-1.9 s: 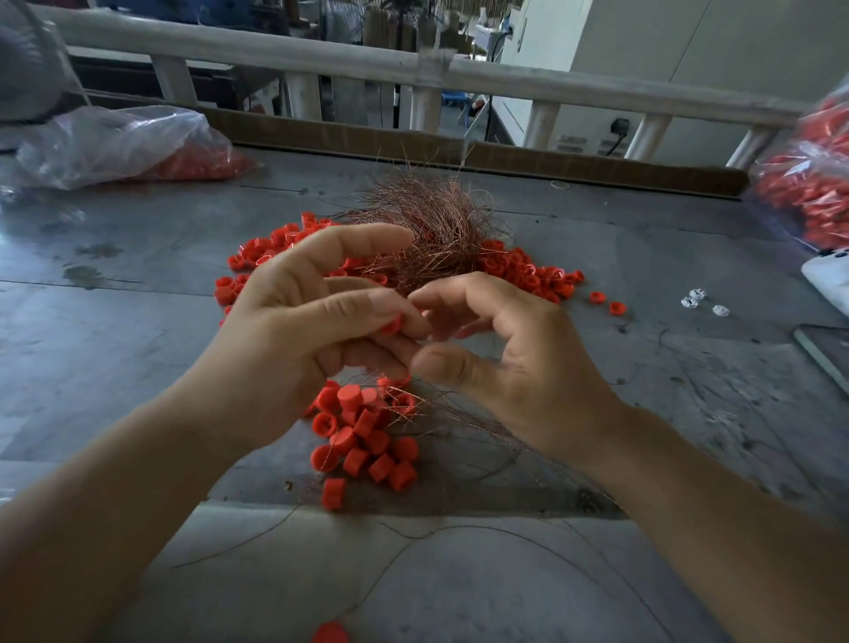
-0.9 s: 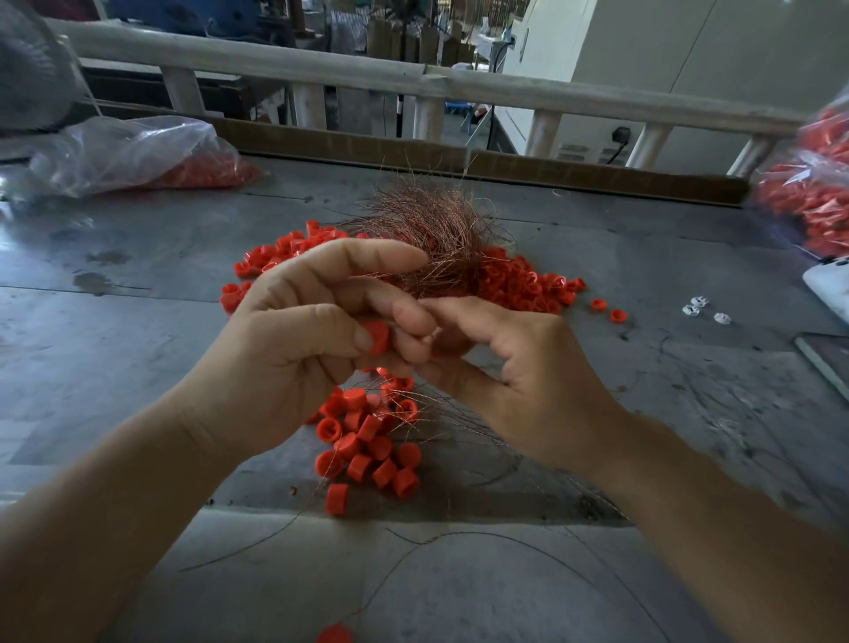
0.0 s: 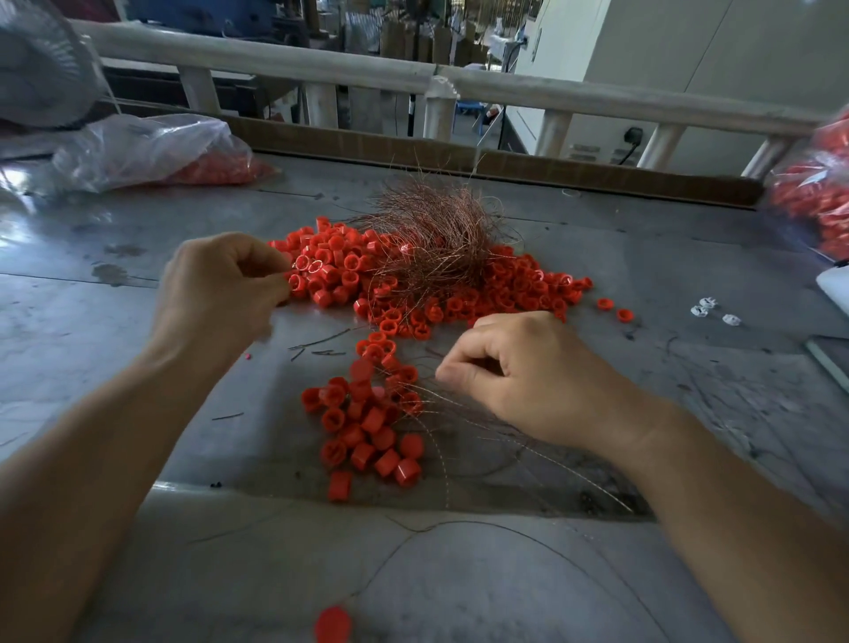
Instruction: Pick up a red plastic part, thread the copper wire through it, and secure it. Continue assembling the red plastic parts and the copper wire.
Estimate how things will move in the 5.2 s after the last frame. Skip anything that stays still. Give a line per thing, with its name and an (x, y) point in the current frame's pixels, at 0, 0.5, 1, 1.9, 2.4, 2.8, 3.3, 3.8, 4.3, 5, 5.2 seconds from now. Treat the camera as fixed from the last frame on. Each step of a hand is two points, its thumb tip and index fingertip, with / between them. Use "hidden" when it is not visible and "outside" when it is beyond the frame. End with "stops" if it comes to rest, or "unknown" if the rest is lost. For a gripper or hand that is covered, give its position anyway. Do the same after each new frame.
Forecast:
red plastic cap: hidden (272, 313) (371, 312) (373, 313) (381, 312) (387, 322) (401, 310) (411, 318) (404, 319) (416, 317) (418, 319)
thin copper wire: hidden hidden hidden (477, 286) (468, 290) (427, 325) (450, 307) (444, 310) (434, 320) stops
left hand: (284, 282)/(297, 264) (270, 318)/(278, 314) (378, 325)/(398, 299) (390, 331)/(415, 301) (423, 331)/(425, 307) (432, 333)/(435, 326) (409, 328)/(434, 285) (426, 347)/(429, 303) (434, 347)/(439, 301) stops
right hand: (425, 363)/(432, 376) (484, 289)/(491, 310) (490, 312)/(484, 303) (484, 289)/(476, 280) (469, 289)/(471, 267) (436, 320)/(430, 316) (463, 294)/(460, 295) (455, 304)/(448, 303) (441, 319)/(441, 319) (433, 328)/(436, 327) (434, 331)/(436, 329)

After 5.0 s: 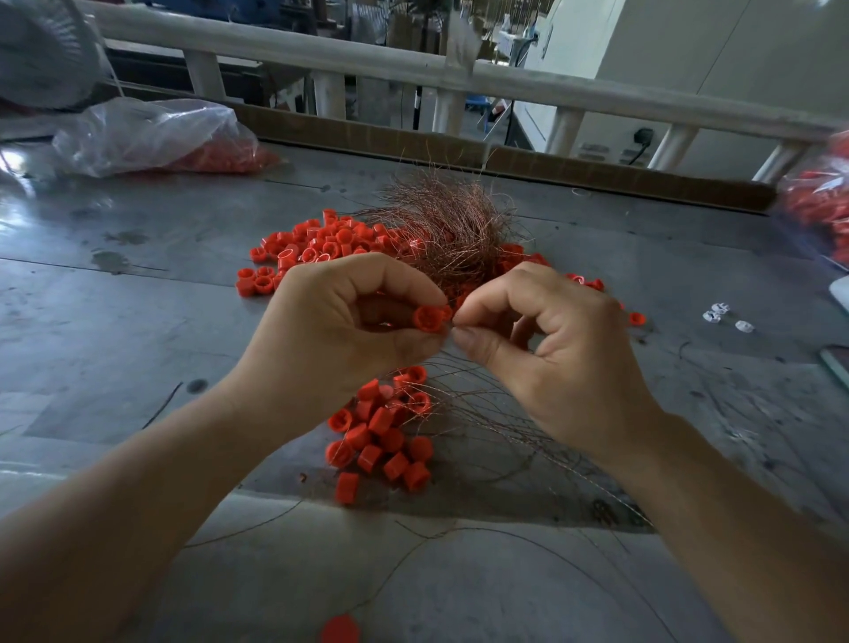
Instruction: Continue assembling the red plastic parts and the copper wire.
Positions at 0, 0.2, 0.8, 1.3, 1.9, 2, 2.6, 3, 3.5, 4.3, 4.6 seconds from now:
red plastic cap: (431, 318) (433, 320) (448, 311) (444, 311) (456, 319) (454, 317) (442, 309) (442, 314) (445, 322) (440, 326) (440, 327)
thin copper wire: (448, 325) (449, 327) (466, 318) (464, 319) (476, 330) (476, 329) hidden hidden hidden hidden hidden
red plastic insert: hidden hidden hidden hidden hidden hidden hidden (564, 316) (537, 281) (469, 313) (453, 326)
left hand: (452, 353)/(452, 302) (451, 354)/(457, 303) (442, 340)/(468, 276) (437, 338)/(466, 278) (438, 343)/(475, 307) (437, 344)/(477, 310) (430, 334)/(464, 301) (430, 339)/(466, 304) (428, 345)/(470, 314) (435, 346)/(460, 325) (441, 345)/(463, 324)
right hand: (447, 329)/(451, 329) (447, 332)/(449, 330) (462, 323)/(463, 320) (472, 321)/(452, 314) (450, 362)/(482, 322) (453, 364)/(486, 324) (560, 318)/(564, 311) (560, 310)/(560, 312) (530, 257)/(522, 280) (463, 330)/(451, 298) (446, 346)/(442, 311)

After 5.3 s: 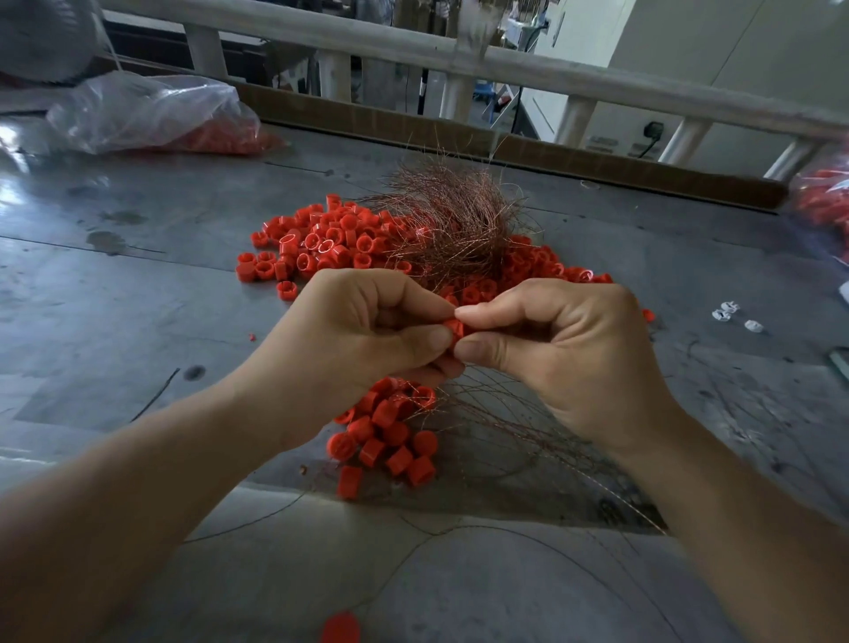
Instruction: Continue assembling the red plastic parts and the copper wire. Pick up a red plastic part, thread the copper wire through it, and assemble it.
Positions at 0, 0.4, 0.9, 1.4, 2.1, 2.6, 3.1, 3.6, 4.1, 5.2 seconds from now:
red plastic cap: (452, 330) (456, 335) (458, 334) (465, 340) (442, 308) (399, 347) (395, 389) stops
thin copper wire: hidden hidden hidden hidden (453, 333) (462, 347) (472, 365) (480, 385) hidden hidden
red plastic insert: (460, 330) (463, 334) (462, 333) (465, 339) (444, 308) (399, 347) (395, 392) hidden hidden hidden
red plastic cap: hidden hidden hidden hidden hidden hidden (285, 282) (314, 256) (395, 288) (400, 296)
left hand: (452, 351)/(470, 331) (452, 359)/(482, 341) (458, 360)/(482, 339) (497, 367)/(489, 267) (453, 299)/(475, 247) (362, 238)/(379, 225) (292, 283)/(290, 261) (326, 260)/(327, 255) (405, 302)/(410, 283) (411, 316)/(411, 289)
right hand: (450, 343)/(447, 295) (445, 348)/(450, 301) (453, 352)/(453, 313) (442, 345)/(438, 347) (444, 333)/(426, 306) (450, 344)/(457, 354) (457, 344)/(461, 354) (499, 318)/(503, 328) (510, 298)/(522, 237) (508, 308)/(503, 304)

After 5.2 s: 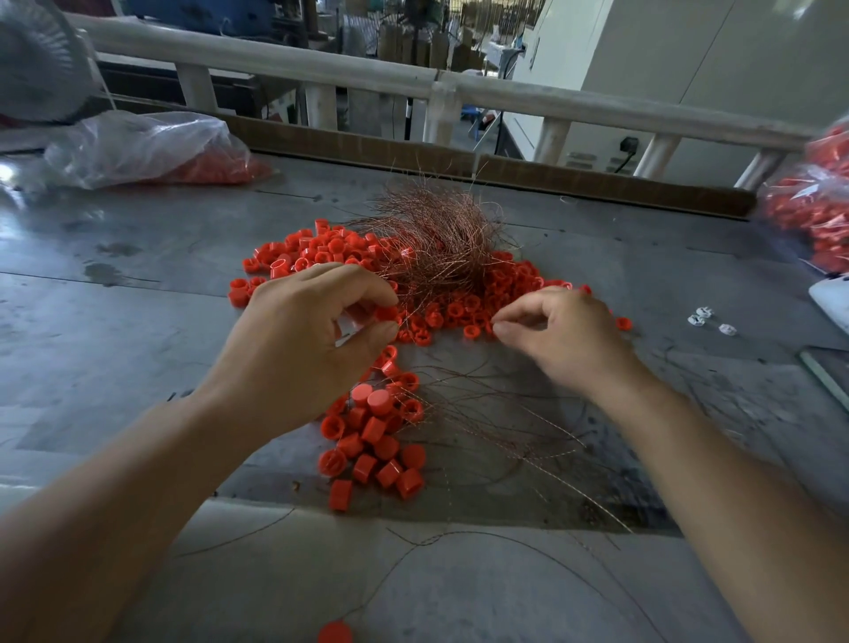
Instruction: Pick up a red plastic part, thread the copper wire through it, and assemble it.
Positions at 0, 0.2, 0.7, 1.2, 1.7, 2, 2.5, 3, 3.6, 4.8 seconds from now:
red plastic cap: (386, 314) (387, 315) (386, 317) (426, 371) (408, 330) (420, 360) (418, 336) (414, 307) (421, 314) (430, 307)
thin copper wire: hidden hidden hidden (453, 332) (469, 299) (477, 290) (546, 269) (467, 293) (462, 300) (462, 316)
left hand: (397, 333)/(396, 307) (399, 332)/(397, 308) (395, 337)/(399, 310) (428, 385)/(445, 365) (414, 346)/(425, 318) (425, 370)/(431, 357) (433, 350)/(453, 330) (417, 343)/(436, 288) (432, 351)/(451, 293) (414, 340)/(447, 265)
right hand: (491, 322)/(487, 318) (489, 322)/(481, 313) (516, 314)/(526, 329) (453, 334)/(456, 336) (465, 290)/(483, 330) (483, 286)/(472, 284) (598, 211)/(574, 193) (473, 291)/(479, 274) (469, 296)/(468, 287) (469, 312)/(463, 317)

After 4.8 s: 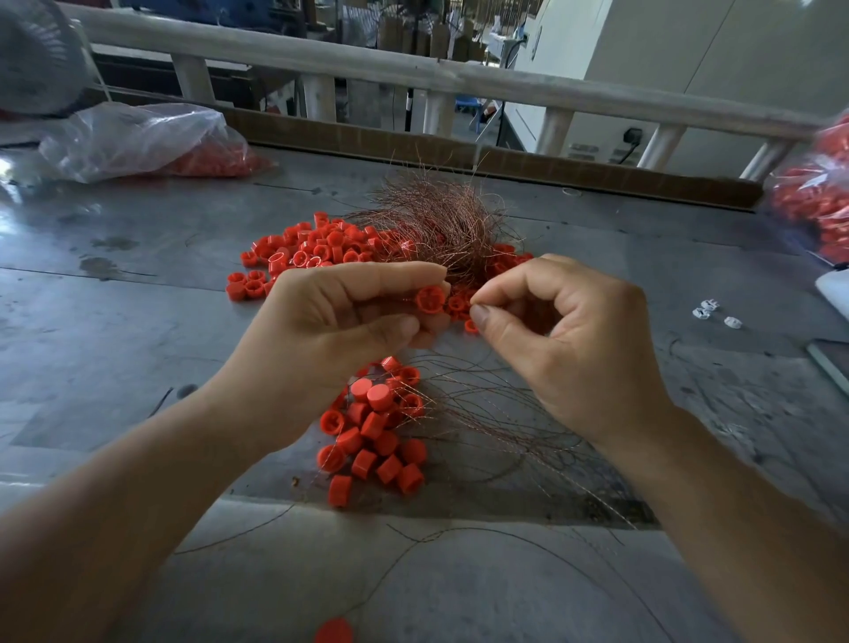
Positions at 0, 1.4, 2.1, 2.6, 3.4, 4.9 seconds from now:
red plastic cap: (430, 300) (432, 307) (432, 307) (430, 307) (422, 315) (424, 322)
red plastic insert: hidden hidden hidden (567, 282) (457, 302) (438, 322)
left hand: (414, 334)/(448, 257) (417, 329)/(455, 295) (419, 331)/(456, 292) (418, 332)/(455, 293) (418, 335)/(446, 312) (424, 345)/(440, 313)
right hand: (470, 305)/(464, 310) (426, 352)/(436, 340) (546, 306)/(544, 299) (556, 280)/(560, 277) (458, 321)/(438, 283) (425, 342)/(424, 307)

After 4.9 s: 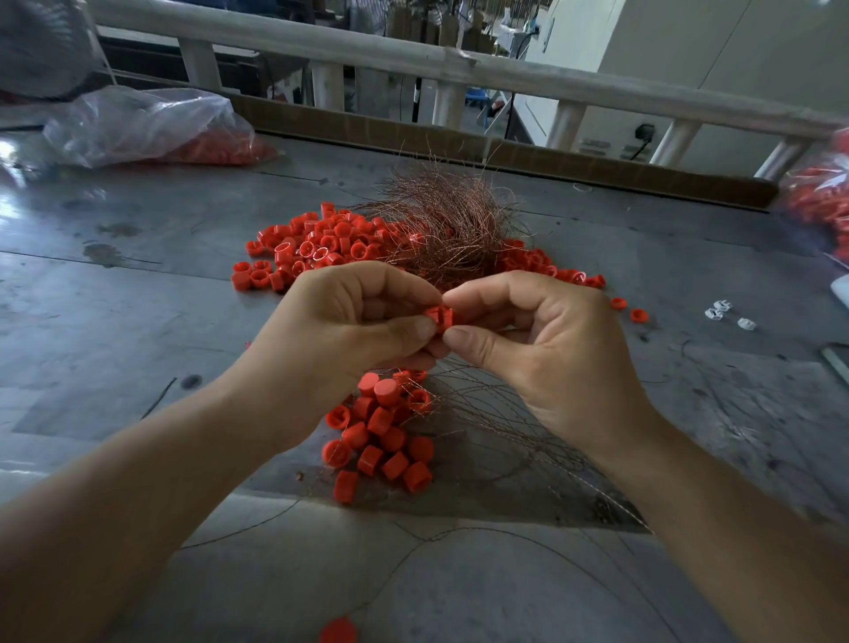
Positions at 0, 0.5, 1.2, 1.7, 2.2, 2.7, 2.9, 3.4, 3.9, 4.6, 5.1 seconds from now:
red plastic cap: (434, 317) (433, 318) (434, 315) (433, 315) (435, 321) (441, 337) (440, 332) (453, 342) (458, 344) (416, 307) (396, 392)
thin copper wire: hidden hidden hidden hidden hidden hidden hidden hidden hidden (447, 321) (466, 357)
red plastic insert: (447, 317) (448, 318) (459, 300) (451, 310) (442, 319) (448, 335) (447, 332) (455, 340) (458, 343) (417, 307) (396, 392)
left hand: (433, 340)/(450, 308) (438, 340)/(458, 319) (435, 331)/(452, 306) (434, 334)/(453, 307) (436, 339)/(456, 315) (439, 357)/(468, 333) (433, 349)/(467, 326) (453, 368)/(470, 300) (474, 374)/(481, 242) (445, 323)/(440, 236) (344, 261)/(363, 241)
right hand: (433, 337)/(434, 301) (436, 340)/(433, 299) (459, 316)/(447, 281) (448, 325)/(438, 286) (433, 333)/(433, 296) (429, 350)/(436, 308) (432, 343)/(436, 304) (431, 358)/(419, 327) (434, 348)/(437, 347) (434, 336)/(436, 321) (456, 345)/(463, 362)

